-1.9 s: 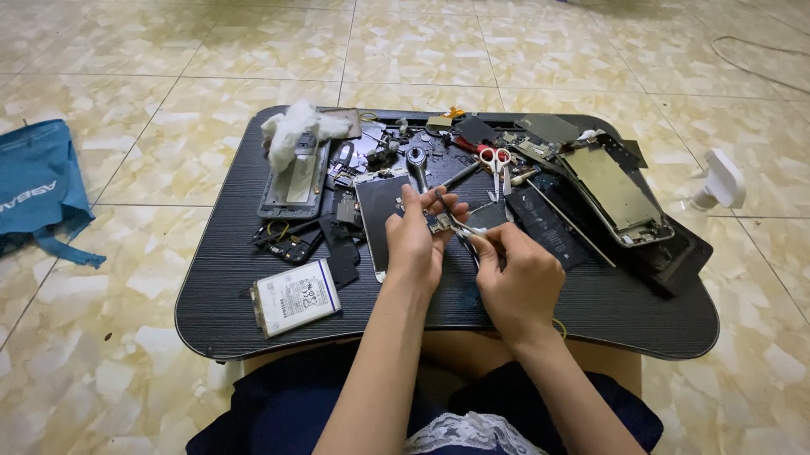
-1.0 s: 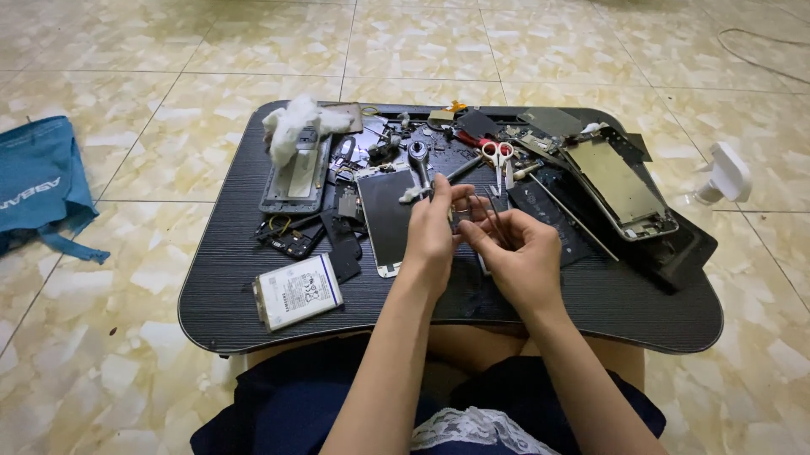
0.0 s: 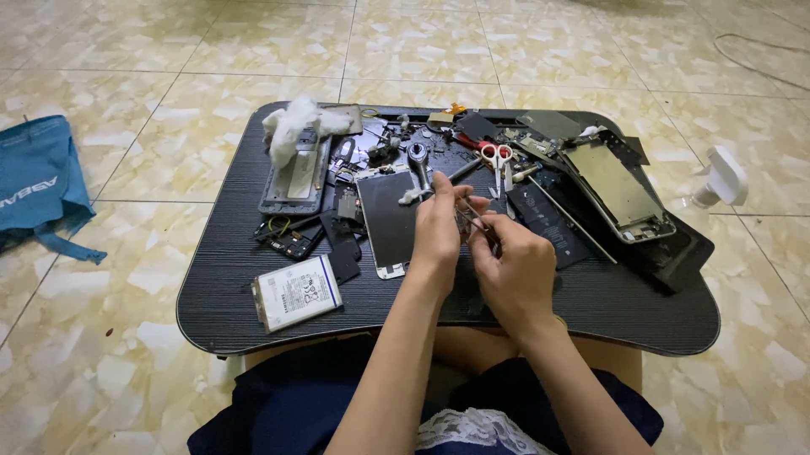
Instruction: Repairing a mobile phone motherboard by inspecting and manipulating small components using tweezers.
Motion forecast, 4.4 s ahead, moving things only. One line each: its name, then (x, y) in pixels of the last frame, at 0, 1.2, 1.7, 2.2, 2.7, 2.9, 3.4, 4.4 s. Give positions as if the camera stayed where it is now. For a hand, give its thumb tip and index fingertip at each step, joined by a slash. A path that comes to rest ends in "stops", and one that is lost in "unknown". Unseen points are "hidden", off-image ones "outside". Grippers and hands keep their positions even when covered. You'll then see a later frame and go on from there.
phone motherboard: (463, 221) (412, 210) (418, 208) (421, 208) (422, 210) (422, 210) (431, 215) (432, 213)
metal tweezers: (482, 220) (477, 214) (459, 237) stops
left hand: (430, 172)/(470, 191) (353, 185)/(412, 169) (360, 188)/(417, 159) (363, 187)/(421, 157) (364, 190)/(421, 160) (364, 189)/(422, 160) (377, 192)/(438, 166) (378, 190)/(437, 163)
right hand: (475, 226)/(471, 227) (461, 224)/(463, 239) (463, 219)/(446, 249) (462, 219)/(449, 251) (462, 222)/(447, 254) (462, 220)/(448, 252) (460, 220)/(450, 239) (463, 224)/(447, 231)

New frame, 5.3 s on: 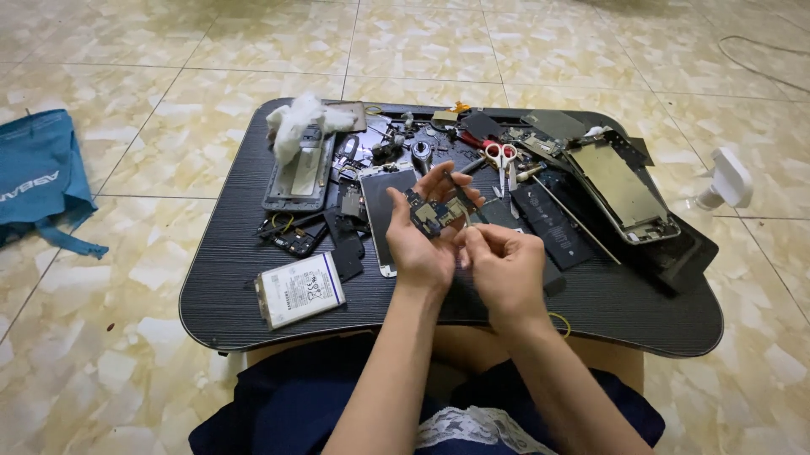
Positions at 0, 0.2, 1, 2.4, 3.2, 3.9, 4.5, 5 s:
phone motherboard: (438, 212) (437, 214) (430, 219) (428, 202) (455, 213) (475, 214) stops
metal tweezers: (468, 230) (466, 233) (473, 276) (483, 207) (486, 216) (489, 219) (490, 222) (489, 216)
left hand: (382, 190)/(446, 164) (382, 189)/(447, 165) (378, 187)/(442, 169) (372, 179)/(432, 157) (417, 168)/(478, 174) (431, 162)/(486, 180) (425, 165)/(476, 174) (441, 164)/(482, 177)
right hand: (472, 234)/(453, 243) (468, 230)/(453, 233) (466, 240)/(458, 244) (480, 212)/(487, 207) (473, 224)/(485, 223) (490, 220)/(490, 228) (478, 219)/(484, 221) (481, 215)/(488, 216)

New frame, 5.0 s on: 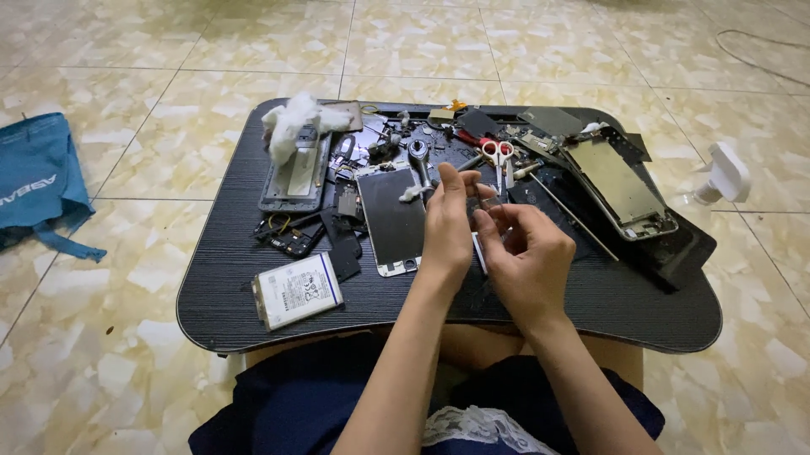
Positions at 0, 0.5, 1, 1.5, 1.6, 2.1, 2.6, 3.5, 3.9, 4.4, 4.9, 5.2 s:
phone motherboard: (472, 209) (489, 220) (475, 219) (480, 221) (482, 221) (488, 218) (460, 206) (421, 205) (426, 205) (433, 210) (442, 207) (424, 205)
metal tweezers: (487, 215) (494, 217) (489, 220) (505, 222) (506, 222) (498, 220) (490, 204) (463, 223) (466, 219) (462, 224) (466, 222) (470, 223)
left hand: (439, 163)/(481, 176) (465, 166)/(493, 185) (433, 172)/(482, 191) (446, 168)/(490, 192) (446, 168)/(490, 191) (469, 165)/(501, 193) (408, 160)/(464, 175) (364, 173)/(437, 160) (373, 172)/(446, 157) (380, 176)/(456, 164) (399, 168)/(455, 164) (367, 171)/(436, 156)
right hand: (480, 215)/(487, 215) (492, 224)/(493, 221) (489, 224)/(491, 227) (500, 218)/(497, 235) (502, 218)/(497, 233) (500, 220)/(499, 229) (476, 210)/(485, 216) (463, 232)/(467, 234) (468, 225)/(469, 230) (475, 227)/(470, 238) (480, 224)/(477, 242) (481, 213)/(475, 222)

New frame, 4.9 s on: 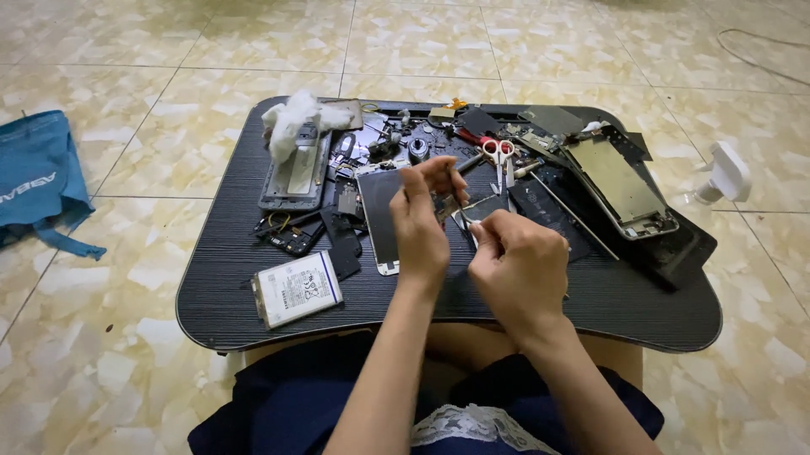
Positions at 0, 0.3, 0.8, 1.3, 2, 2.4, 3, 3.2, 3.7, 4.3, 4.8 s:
phone motherboard: (443, 206) (425, 204) (424, 201) (429, 199) (468, 240) (464, 255) (453, 218) (450, 208) (452, 206) (460, 211) (472, 219)
metal tweezers: (467, 221) (471, 222) (476, 236) (481, 239) (486, 219) (491, 218) (503, 178) (484, 202) (461, 223) (468, 217) (480, 220)
left hand: (400, 167)/(457, 163) (368, 170)/(438, 155) (362, 170)/(433, 146) (365, 171)/(430, 142) (404, 173)/(489, 190) (460, 198)/(487, 229) (402, 177)/(471, 183) (406, 172)/(467, 173) (411, 172)/(478, 163) (435, 172)/(499, 178) (451, 172)/(512, 201)
right hand: (482, 223)/(478, 241) (482, 212)/(476, 221) (475, 210)/(460, 230) (474, 200)/(463, 227) (487, 210)/(489, 213) (474, 230)/(477, 237) (506, 193)/(487, 199) (482, 208)/(472, 219) (468, 227)/(461, 232) (472, 221)/(466, 230) (486, 222)/(479, 229)

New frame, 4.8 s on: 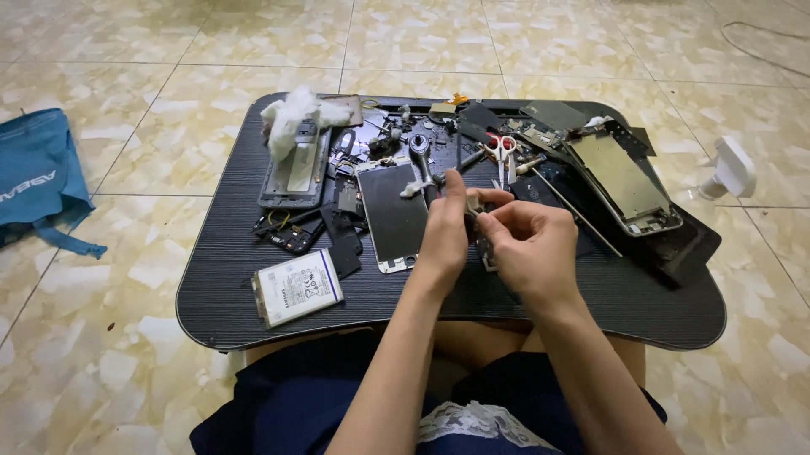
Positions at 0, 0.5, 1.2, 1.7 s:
phone motherboard: (472, 215) (478, 221) (475, 221) (488, 227)
left hand: (450, 168)/(512, 197) (466, 171)/(515, 204) (462, 172)/(510, 205) (471, 179)/(485, 216)
right hand: (486, 219)/(478, 226) (484, 217)/(480, 224) (489, 222)/(482, 228) (500, 222)/(499, 225)

